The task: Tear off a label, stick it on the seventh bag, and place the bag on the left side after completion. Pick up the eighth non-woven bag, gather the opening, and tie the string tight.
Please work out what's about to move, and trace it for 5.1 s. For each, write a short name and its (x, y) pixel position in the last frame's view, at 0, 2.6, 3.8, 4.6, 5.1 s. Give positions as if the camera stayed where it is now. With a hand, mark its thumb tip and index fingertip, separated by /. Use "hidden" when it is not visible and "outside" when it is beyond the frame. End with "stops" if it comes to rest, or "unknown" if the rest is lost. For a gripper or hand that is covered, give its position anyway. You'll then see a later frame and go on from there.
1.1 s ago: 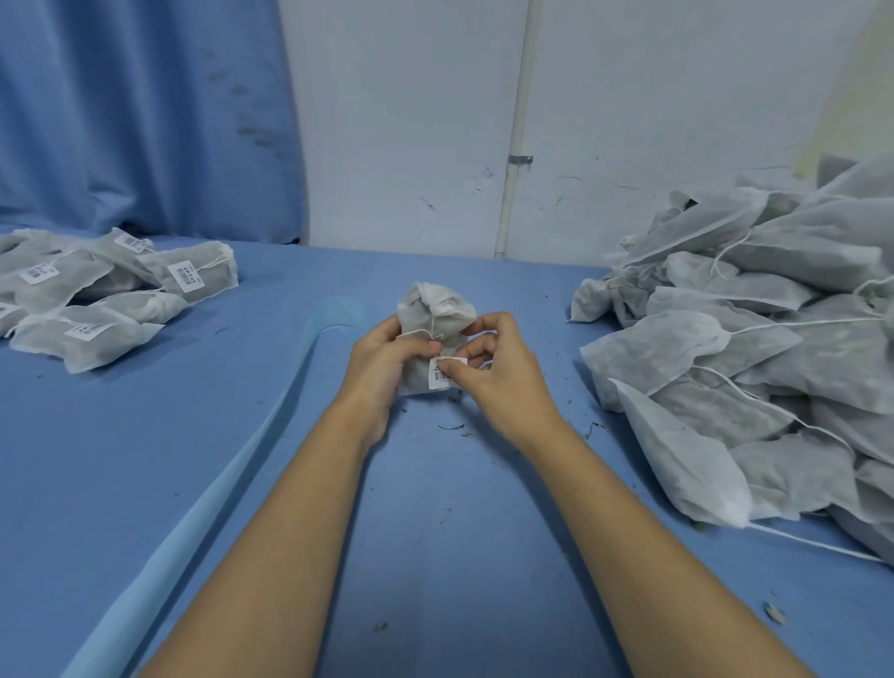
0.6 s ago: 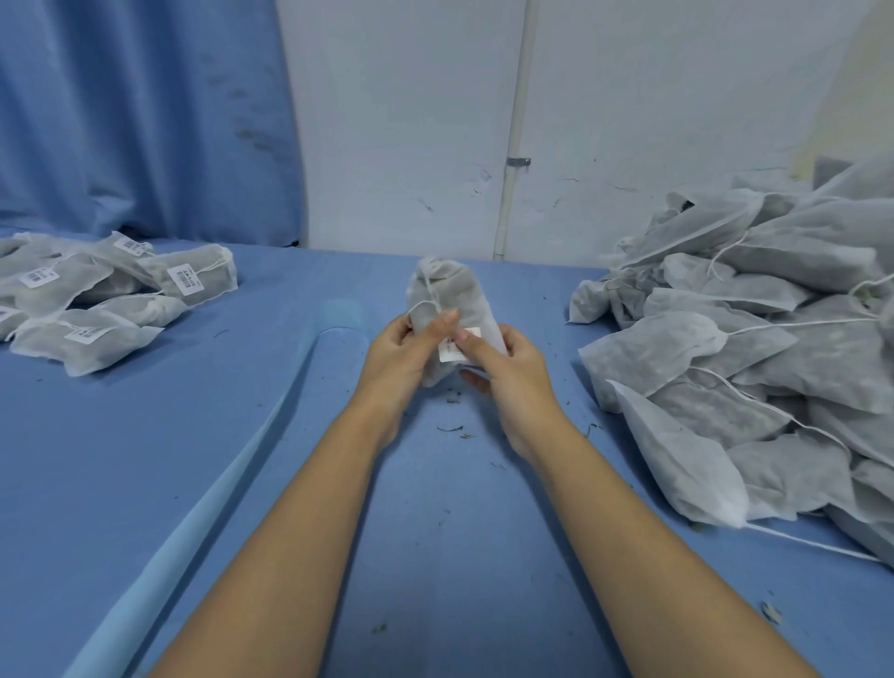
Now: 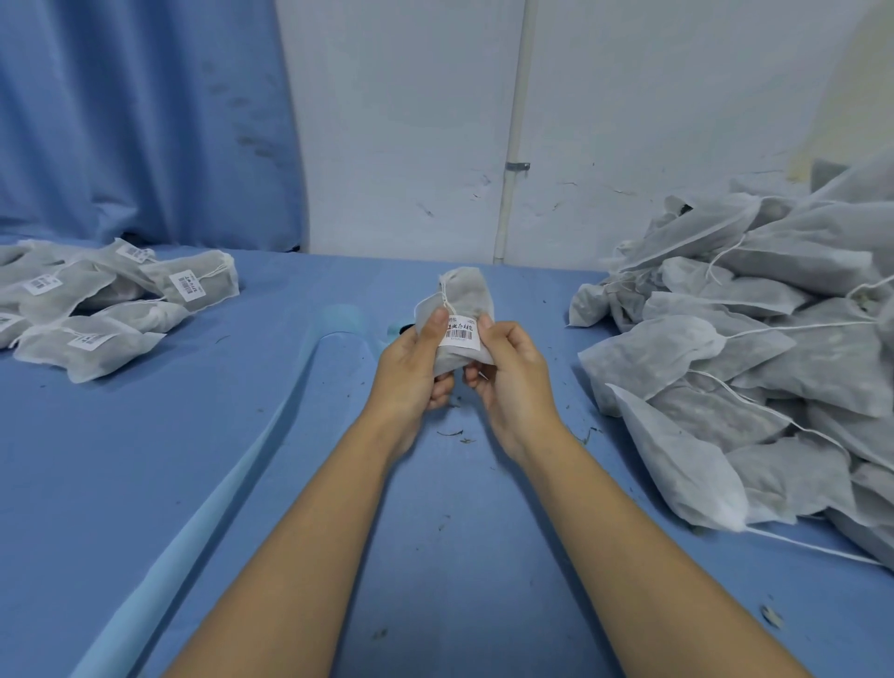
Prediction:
white non-woven drawstring bag: (455, 319) (100, 304) stops
white non-woven drawstring bag: (684, 466) (514, 338) (482, 337) (508, 324) (494, 338)
left hand: (443, 308)/(458, 337) (467, 327)/(471, 308) (487, 386)/(495, 372) (482, 366)/(482, 381) (500, 352)/(502, 358)
right hand: (479, 318)/(483, 343) (513, 336)/(503, 342) (493, 364)/(488, 371) (518, 348)/(510, 349) (523, 349)/(520, 365)

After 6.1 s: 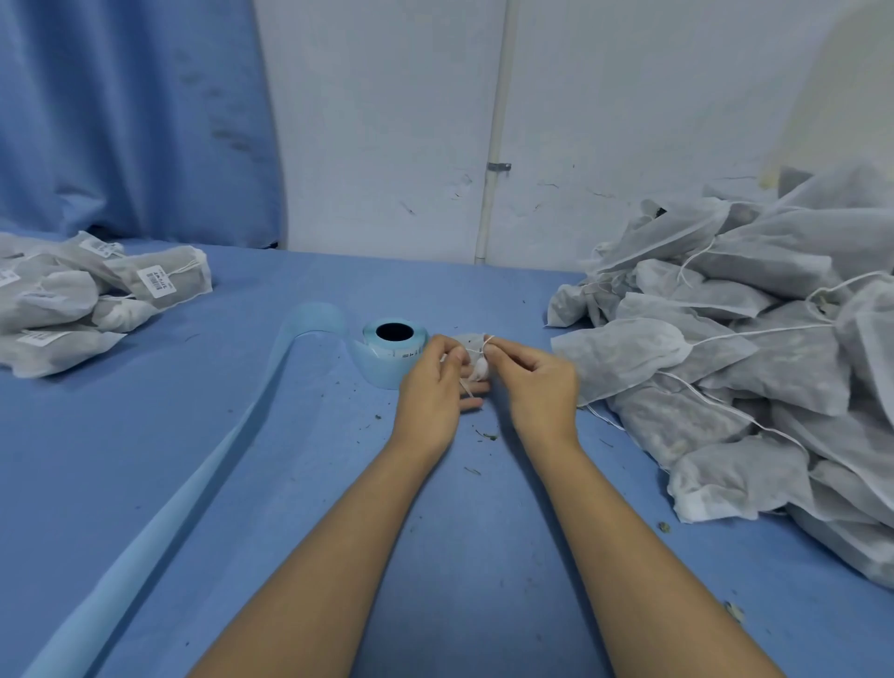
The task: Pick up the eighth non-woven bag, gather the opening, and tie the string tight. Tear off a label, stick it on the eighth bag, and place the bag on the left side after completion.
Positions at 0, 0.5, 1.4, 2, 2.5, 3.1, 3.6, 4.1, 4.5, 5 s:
white non-woven drawstring bag: (472, 355) (470, 359) (467, 344) (464, 349) (458, 350) (470, 360) (440, 335) (432, 335) (423, 329) (405, 326)
left hand: (455, 349)/(468, 362) (432, 342)/(443, 358) (444, 353)/(458, 361) (430, 356)/(445, 365) (438, 367)/(456, 367) (465, 373)/(462, 367) (393, 317)/(390, 298) (395, 319)/(408, 311) (424, 314)/(421, 323) (398, 313)/(399, 315)
right hand: (490, 348)/(486, 336) (455, 367)/(441, 367) (470, 364)/(449, 368) (480, 366)/(465, 364) (486, 340)/(475, 331) (495, 326)/(496, 312) (471, 342)/(475, 334) (462, 341)/(456, 342) (450, 342)/(446, 346) (426, 362)/(453, 346)

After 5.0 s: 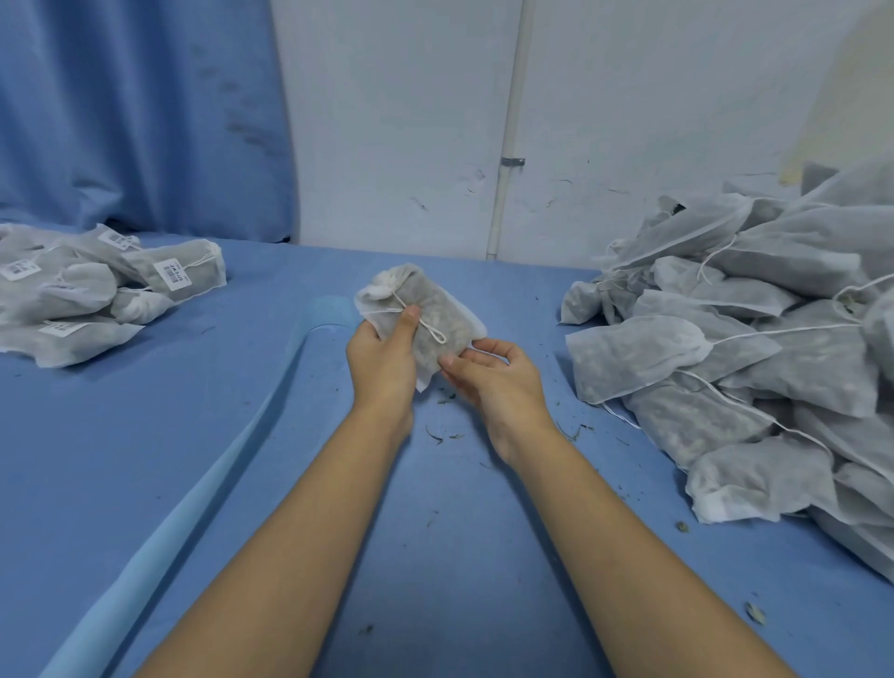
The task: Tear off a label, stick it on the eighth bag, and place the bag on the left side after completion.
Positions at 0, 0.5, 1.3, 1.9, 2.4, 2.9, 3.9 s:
white non-woven drawstring bag: (420, 322) (393, 365) (408, 381) (402, 373) (402, 361) (409, 350) (442, 327)
white barcode label: hidden hidden hidden (442, 356) (470, 356) (422, 372) (450, 344)
light blue label roll: (413, 343) (413, 343) (429, 341) (435, 343) stops
left hand: (414, 308)/(414, 310) (374, 360)/(368, 354) (387, 371)/(387, 372) (378, 364)/(387, 355) (384, 356)/(390, 346) (406, 352)/(410, 345) (451, 332)/(458, 346)
right hand: (441, 358)/(469, 342) (446, 363)/(450, 344) (437, 355)/(457, 339) (439, 355)/(453, 354) (476, 349)/(467, 336) (420, 364)/(443, 324) (446, 326)/(443, 340)

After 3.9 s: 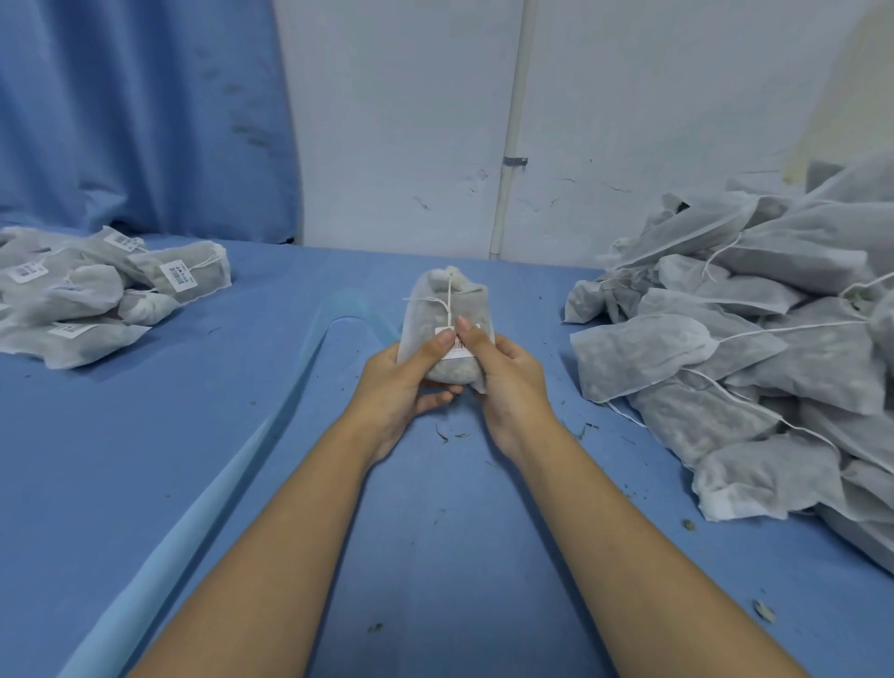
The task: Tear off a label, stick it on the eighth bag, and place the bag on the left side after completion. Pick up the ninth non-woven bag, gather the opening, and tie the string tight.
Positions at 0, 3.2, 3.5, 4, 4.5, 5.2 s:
white non-woven drawstring bag: (447, 326) (180, 284) stops
white non-woven drawstring bag: (640, 352) (523, 322) (529, 324) (508, 347) (498, 339) (508, 332)
white barcode label: (455, 343) (170, 276) stops
left hand: (456, 331)/(463, 345) (493, 356)/(508, 355) (517, 342)/(518, 382) (490, 357)/(500, 366) (495, 362)/(507, 362) (495, 361)/(504, 374)
right hand: (451, 325)/(448, 340) (506, 326)/(496, 345) (510, 339)/(512, 357) (535, 329)/(524, 362) (502, 355)/(492, 366) (532, 336)/(522, 338)

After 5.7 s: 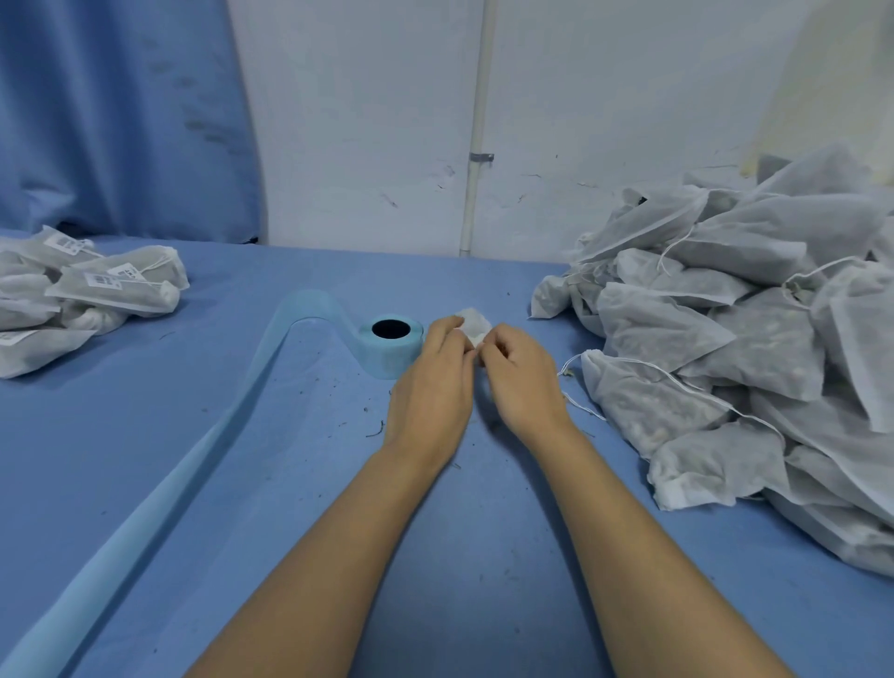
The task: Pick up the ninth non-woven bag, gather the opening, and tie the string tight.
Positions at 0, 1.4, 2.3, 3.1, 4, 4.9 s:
white non-woven drawstring bag: (472, 328) (474, 352) (465, 357) (470, 357) (446, 332) (399, 329)
left hand: (465, 344)/(467, 352) (432, 330)/(433, 343) (445, 342)/(455, 348) (446, 348)/(456, 358) (439, 332)/(429, 329) (388, 319)/(360, 310)
right hand: (491, 348)/(487, 364) (468, 369)/(437, 354) (465, 344)/(462, 333) (490, 329)/(500, 307) (502, 315)/(501, 287) (432, 339)/(432, 339)

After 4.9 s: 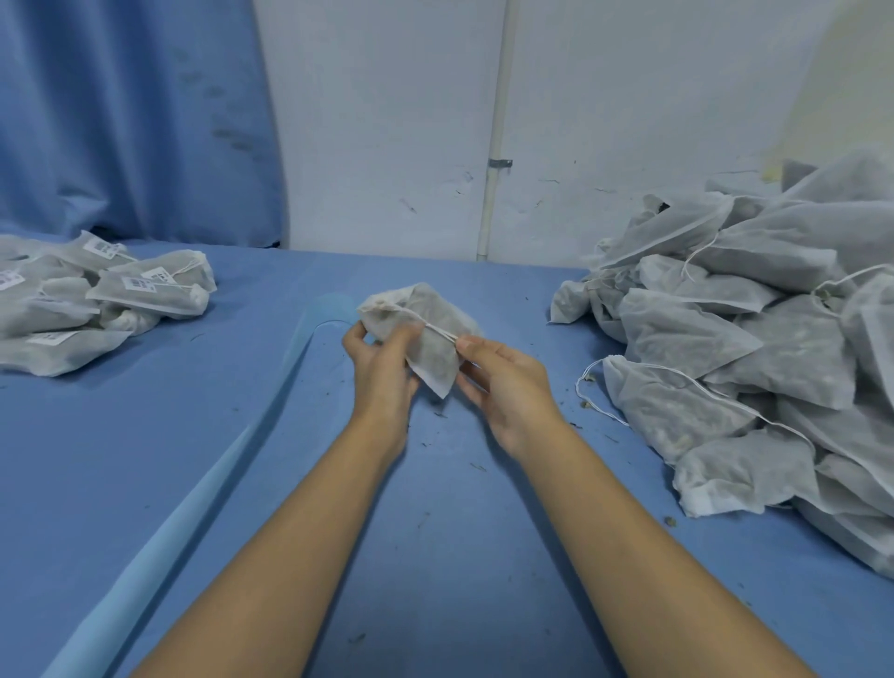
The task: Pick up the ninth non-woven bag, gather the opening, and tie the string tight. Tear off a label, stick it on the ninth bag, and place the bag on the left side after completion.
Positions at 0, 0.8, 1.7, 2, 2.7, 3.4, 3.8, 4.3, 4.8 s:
white non-woven drawstring bag: (425, 333) (381, 347) (394, 354) (396, 352) (394, 357) (400, 357) (399, 354) (397, 350) (402, 340)
white barcode label: hidden hidden hidden (438, 361) (435, 364) (442, 363) (450, 363) (449, 358) (420, 385)
light blue label roll: (416, 347) (416, 347) (429, 352) (431, 350) (432, 350) (438, 350) (440, 348) (446, 341) (446, 341)
left hand: (415, 323)/(387, 314) (376, 352)/(364, 354) (384, 354)/(390, 351) (383, 354)/(394, 349) (379, 356)/(382, 352) (387, 356)/(380, 362) (385, 354)/(376, 360) (387, 353)/(383, 354) (403, 358)/(401, 350)
right hand: (457, 343)/(457, 343) (457, 369)/(462, 348) (431, 361)/(450, 341) (423, 360)/(453, 346) (423, 359)/(446, 356) (425, 353)/(453, 338) (439, 359)/(458, 351) (460, 370)/(465, 343) (427, 376)/(431, 315)

